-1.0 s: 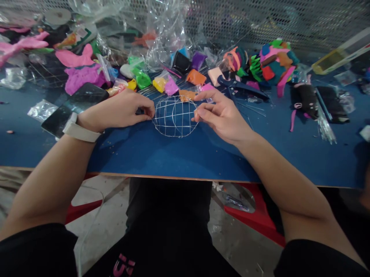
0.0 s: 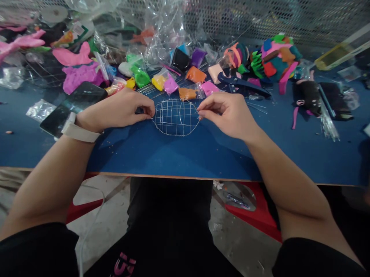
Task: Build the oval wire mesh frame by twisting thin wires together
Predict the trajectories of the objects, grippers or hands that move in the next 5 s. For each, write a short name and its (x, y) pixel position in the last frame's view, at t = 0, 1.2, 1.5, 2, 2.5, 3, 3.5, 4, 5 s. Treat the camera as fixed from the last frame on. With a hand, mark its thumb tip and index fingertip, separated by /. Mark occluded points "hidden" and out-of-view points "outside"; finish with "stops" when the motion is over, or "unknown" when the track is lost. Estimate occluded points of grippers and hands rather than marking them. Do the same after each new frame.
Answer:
right hand: (197, 113)/(197, 113) (198, 117)/(200, 118) (193, 118)/(198, 118) (191, 119)/(201, 114) (195, 112)/(203, 112) (194, 111)/(208, 111) (192, 108)/(201, 111) (193, 107)/(201, 110) (194, 111)/(204, 110)

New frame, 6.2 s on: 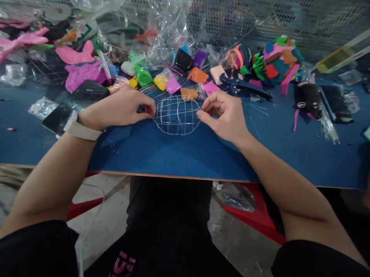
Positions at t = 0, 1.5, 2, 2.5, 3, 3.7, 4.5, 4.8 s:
right hand: (192, 116)/(202, 113) (197, 105)/(203, 105) (196, 104)/(203, 100) (200, 103)/(204, 101) (199, 109)/(199, 103) (194, 111)/(203, 100) (200, 110)/(198, 104) (201, 109)/(197, 111)

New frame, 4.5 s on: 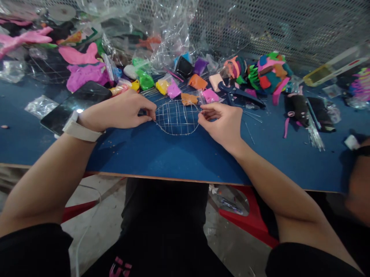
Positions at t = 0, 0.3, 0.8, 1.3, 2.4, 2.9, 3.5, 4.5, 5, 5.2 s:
right hand: (200, 114)/(198, 109) (201, 114)/(197, 115) (198, 114)/(197, 111) (194, 118)/(198, 115) (197, 118)/(202, 110) (193, 125)/(202, 110) (194, 123)/(203, 111) (201, 109)/(202, 118) (199, 114)/(204, 121) (202, 102)/(202, 109)

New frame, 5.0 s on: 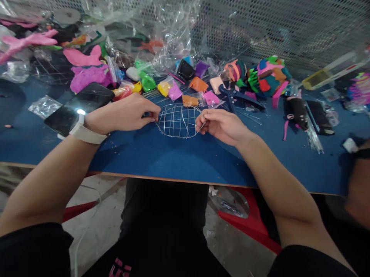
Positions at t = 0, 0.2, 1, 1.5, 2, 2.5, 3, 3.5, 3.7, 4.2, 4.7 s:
oval wire mesh frame: (180, 121) (181, 119) (187, 117) (214, 86) (203, 11) (219, 3) outside outside outside hidden hidden
left hand: (154, 119)/(155, 123) (155, 118)/(155, 123) (173, 103)/(172, 107) (214, 68)/(216, 69) outside outside unknown
right hand: (200, 116)/(205, 123) (203, 104)/(203, 111) (210, 103)/(206, 105) (243, 52)/(228, 62) outside outside unknown

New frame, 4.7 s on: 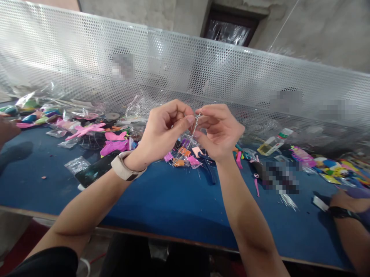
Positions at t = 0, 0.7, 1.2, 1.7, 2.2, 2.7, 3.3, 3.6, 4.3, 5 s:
oval wire mesh frame: (184, 138) (186, 140) (177, 140) (180, 149) (180, 149) (177, 152) (182, 151) (182, 146) (194, 167) (196, 173)
left hand: (202, 115)/(192, 123) (201, 114)/(191, 122) (200, 110)/(187, 118) (207, 125)/(196, 131) (208, 127)/(196, 131) (191, 124)/(192, 130) (190, 126)/(194, 131) (191, 123)/(195, 125) (192, 128)/(188, 136) (194, 129)/(196, 130)
right hand: (190, 132)/(197, 113) (199, 121)/(199, 127) (198, 124)/(187, 122) (195, 130)/(198, 130) (199, 128)/(198, 133) (192, 129)/(193, 130) (198, 123)/(197, 131) (197, 123)/(195, 128) (194, 124)/(193, 124) (199, 125)/(197, 126)

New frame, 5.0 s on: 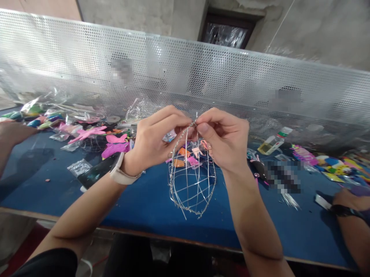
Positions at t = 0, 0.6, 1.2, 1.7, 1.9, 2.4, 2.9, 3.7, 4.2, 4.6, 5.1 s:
oval wire mesh frame: (193, 172) (190, 169) (189, 163) (184, 158) (185, 158) (225, 129) (216, 126) (175, 183) (178, 182) stops
left hand: (191, 130)/(193, 131) (211, 134)/(194, 134) (196, 133)/(192, 138) (202, 130)/(191, 135) (200, 130)/(191, 134) (192, 124)/(186, 128) (192, 125)/(194, 129) (166, 176)/(167, 177) (169, 183)/(169, 184) (171, 181)/(169, 185) (171, 178)/(171, 181)
right hand: (194, 126)/(193, 128) (196, 132)/(194, 130) (190, 138)/(194, 136) (194, 128)/(193, 132) (190, 132)/(194, 133) (236, 100)/(235, 103) (239, 105)/(242, 108) (188, 180)/(187, 181) (185, 177)/(187, 182) (188, 182)/(186, 182) (189, 185)/(186, 186)

